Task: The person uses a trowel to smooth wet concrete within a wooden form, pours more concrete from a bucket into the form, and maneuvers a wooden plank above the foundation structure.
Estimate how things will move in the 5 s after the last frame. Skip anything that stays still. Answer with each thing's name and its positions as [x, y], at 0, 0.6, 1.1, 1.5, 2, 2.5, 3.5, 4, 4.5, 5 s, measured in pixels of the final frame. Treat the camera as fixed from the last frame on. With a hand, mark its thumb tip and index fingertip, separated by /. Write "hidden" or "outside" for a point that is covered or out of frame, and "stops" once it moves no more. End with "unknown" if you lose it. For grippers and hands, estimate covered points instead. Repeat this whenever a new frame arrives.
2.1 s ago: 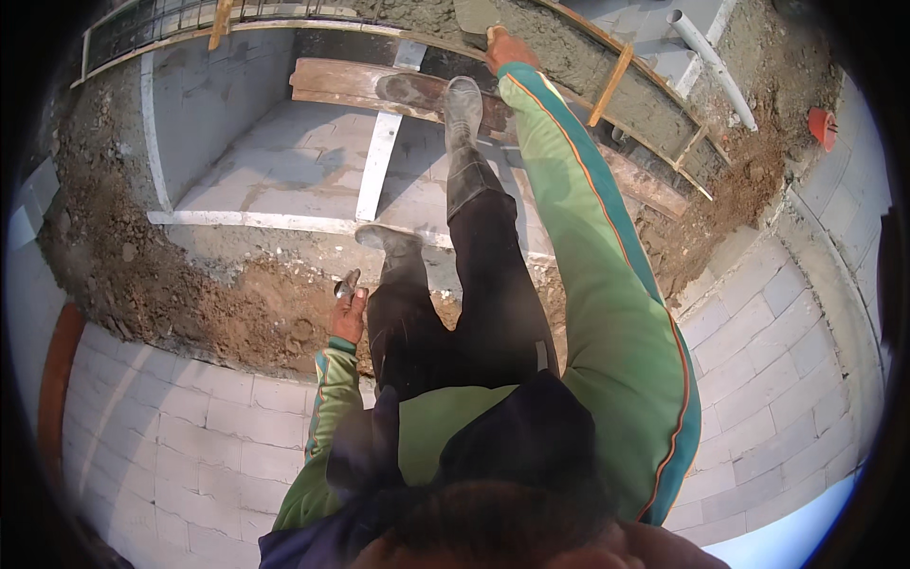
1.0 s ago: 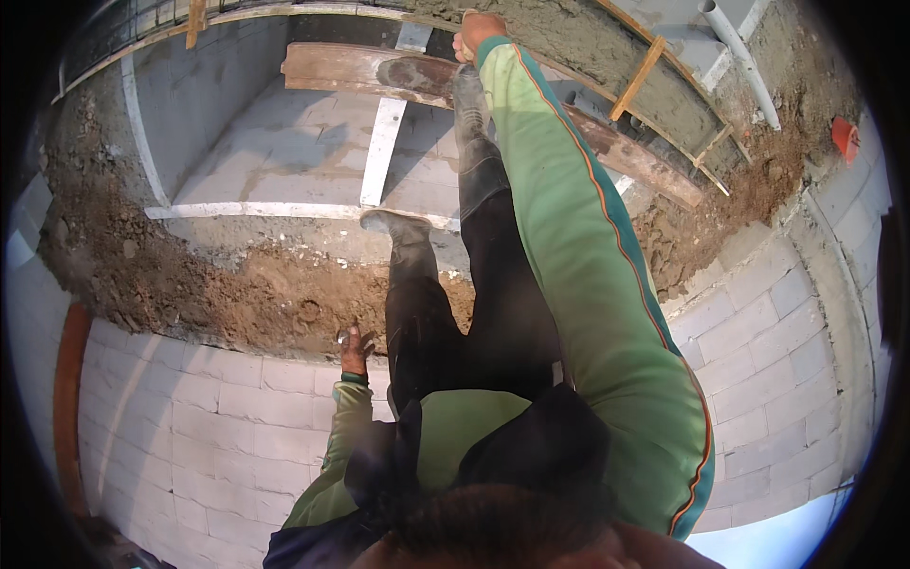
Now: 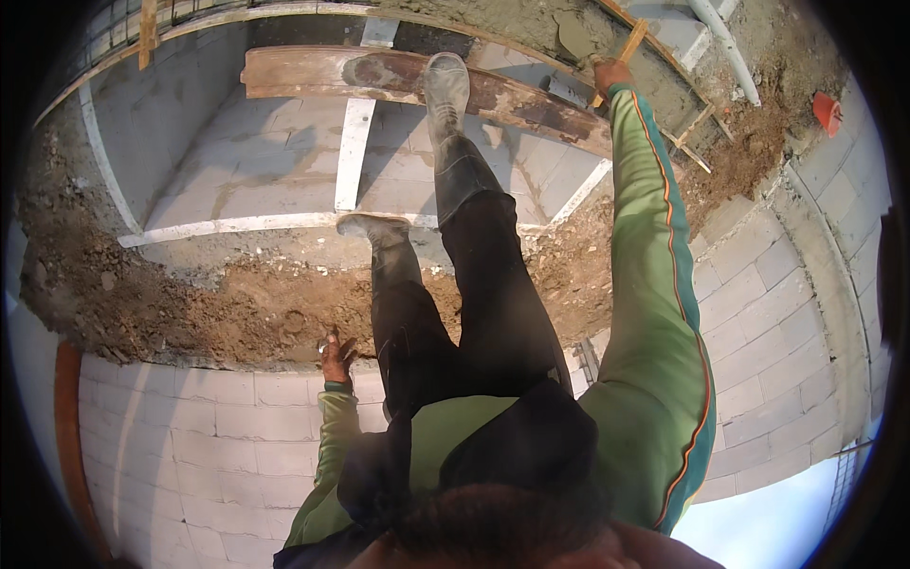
steel trowel with wooden handle: [583, 51] [588, 45] [600, 61] [533, 29] [496, 12] [470, 4] hidden hidden hidden [576, 30]
left hand: [326, 335]/[331, 326] [328, 315]/[333, 305] [322, 313]/[325, 304] [325, 308]/[328, 299] [337, 315]/[341, 307] [345, 323]/[351, 314] [347, 318]/[354, 307] [354, 263]/[348, 251] [373, 52]/[353, 28] [373, 55]/[354, 27]
right hand: [593, 63]/[602, 62] [601, 74]/[601, 66] [595, 65]/[582, 62] [532, 57]/[543, 40] [505, 12]/[495, 16] [474, 1]/[464, 7] outside outside outside [611, 49]/[599, 34]

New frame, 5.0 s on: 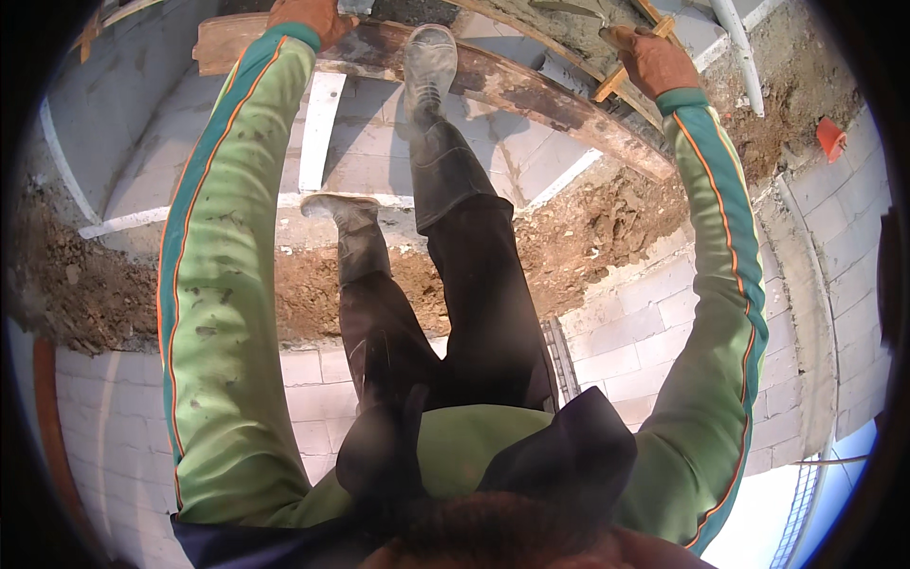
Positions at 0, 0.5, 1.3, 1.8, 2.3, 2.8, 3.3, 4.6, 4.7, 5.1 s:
steel trowel with wooden handle: [594, 17] [644, 34] [577, 72] [580, 56] [582, 44] [513, 20] outside outside outside outside
left hand: [345, 24]/outside [339, 26]/outside [329, 26]/outside [321, 31]/outside [324, 31]/outside [324, 33]/outside [324, 34]/outside [348, 20]/outside stops
right hand: [632, 46]/[620, 26] [656, 53]/[652, 42] [588, 77]/[568, 71] outside [593, 47]/[581, 46] [533, 15]/[509, 11] outside outside outside outside

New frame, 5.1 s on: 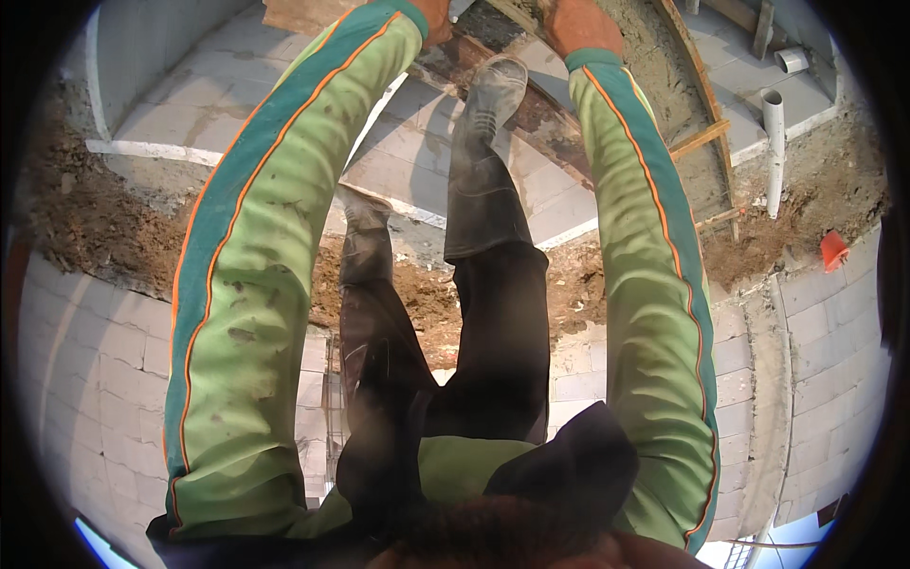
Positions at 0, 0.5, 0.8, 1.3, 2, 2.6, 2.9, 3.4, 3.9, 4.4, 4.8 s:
steel trowel with wooden handle: [547, 7] [564, 10] [575, 12] [591, 11] [615, 10] [600, 14] [593, 16] [676, 108] [601, 48] [648, 125] [674, 107]
left hand: [434, 25]/outside [432, 29]/outside [430, 30]/outside [431, 32]/outside [436, 32]/outside [431, 36]/outside [437, 32]/outside [423, 28]/outside [422, 26]/outside [424, 28]/outside [414, 26]/outside
right hand: outside/[568, 1] outside/[562, 1] [574, 24]/[580, 19] outside [608, 3]/outside outside [606, 7]/[608, 10] [671, 136]/[684, 129] [615, 66]/[626, 66] [641, 120]/[628, 119] [634, 100]/[643, 112]

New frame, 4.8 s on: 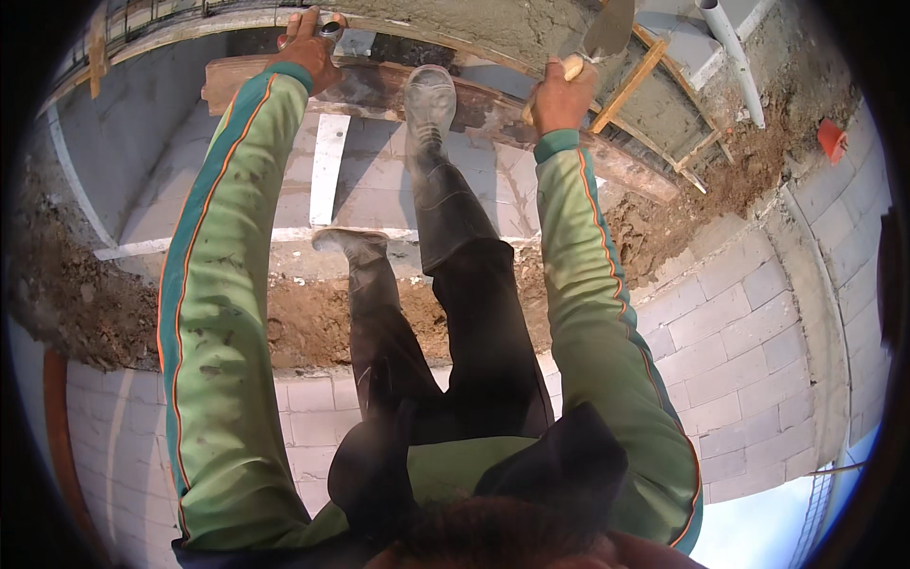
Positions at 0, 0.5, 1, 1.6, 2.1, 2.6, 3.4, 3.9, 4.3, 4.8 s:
steel trowel with wooden handle: [593, 50] [464, 34] [550, 80] [459, 20] hidden outside outside [606, 46] [601, 101] [586, 238]
left hand: [331, 75]/[323, 39] [333, 71]/[322, 38] [361, 89]/[346, 41] [355, 344]/[330, 328] [404, 386]/[386, 384] [410, 386]/[391, 382] [383, 387]/[365, 382] [378, 379]/[359, 374] [378, 369]/[359, 362] [329, 360]/[319, 350]
right hand: [549, 59]/[566, 67] [443, 54]/[459, 43] [560, 104]/[574, 101] [484, 40]/[499, 28] outside outside outside [612, 67]/[625, 63] [605, 118]/[598, 127] [586, 257]/[579, 258]

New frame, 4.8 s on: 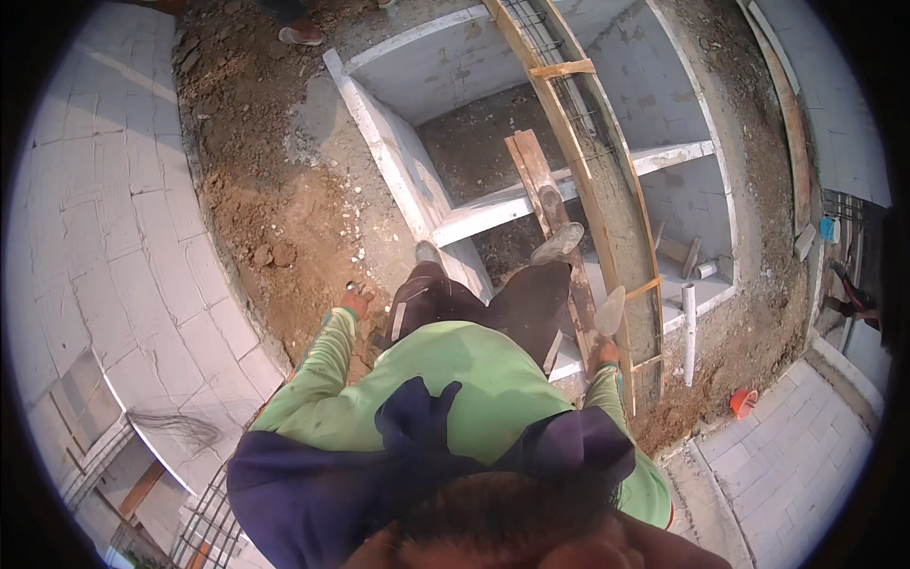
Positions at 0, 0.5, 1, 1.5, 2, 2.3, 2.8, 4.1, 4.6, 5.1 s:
steel trowel with wooden handle: [607, 323] [530, 389] [515, 377] [467, 401] [453, 409] [419, 411] [445, 416] [435, 422] [439, 415] [430, 421]
left hand: [374, 293]/[360, 286] [330, 277]/[322, 269] [334, 297]/[327, 289] [319, 315]/[325, 297] [351, 254]/[348, 245] [334, 271]/[329, 259] [346, 266]/[345, 258] [337, 287]/[335, 275] [340, 280]/[337, 271] [337, 285]/[332, 278]
right hand: [603, 334]/[594, 340] [524, 394]/[518, 397] [507, 384]/[503, 386] [454, 400]/[451, 403] [440, 410]/[437, 410] [403, 410]/[405, 412] [433, 417]/[429, 415] [426, 422]/[422, 423] [427, 415]/[425, 415] [422, 421]/[419, 420]

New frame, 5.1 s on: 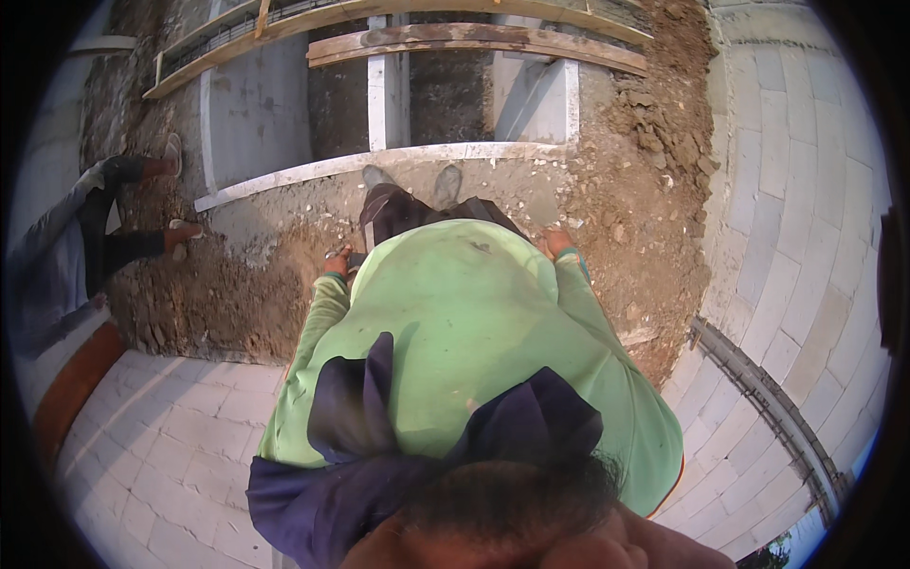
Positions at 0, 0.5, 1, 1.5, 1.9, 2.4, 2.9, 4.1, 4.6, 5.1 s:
steel trowel with wooden handle: [543, 219] [542, 215] [548, 207] [543, 202] [548, 203] [549, 197] [550, 193] [545, 205] [541, 201] [547, 208]
right hand: [538, 228]/[537, 232] [540, 223]/[538, 227] [544, 216]/[542, 221] [542, 216]/[539, 219] [545, 216]/[542, 220] [545, 211]/[545, 214] [549, 206]/[546, 209] [542, 217]/[543, 220] [539, 212]/[536, 214] [538, 221]/[540, 225]

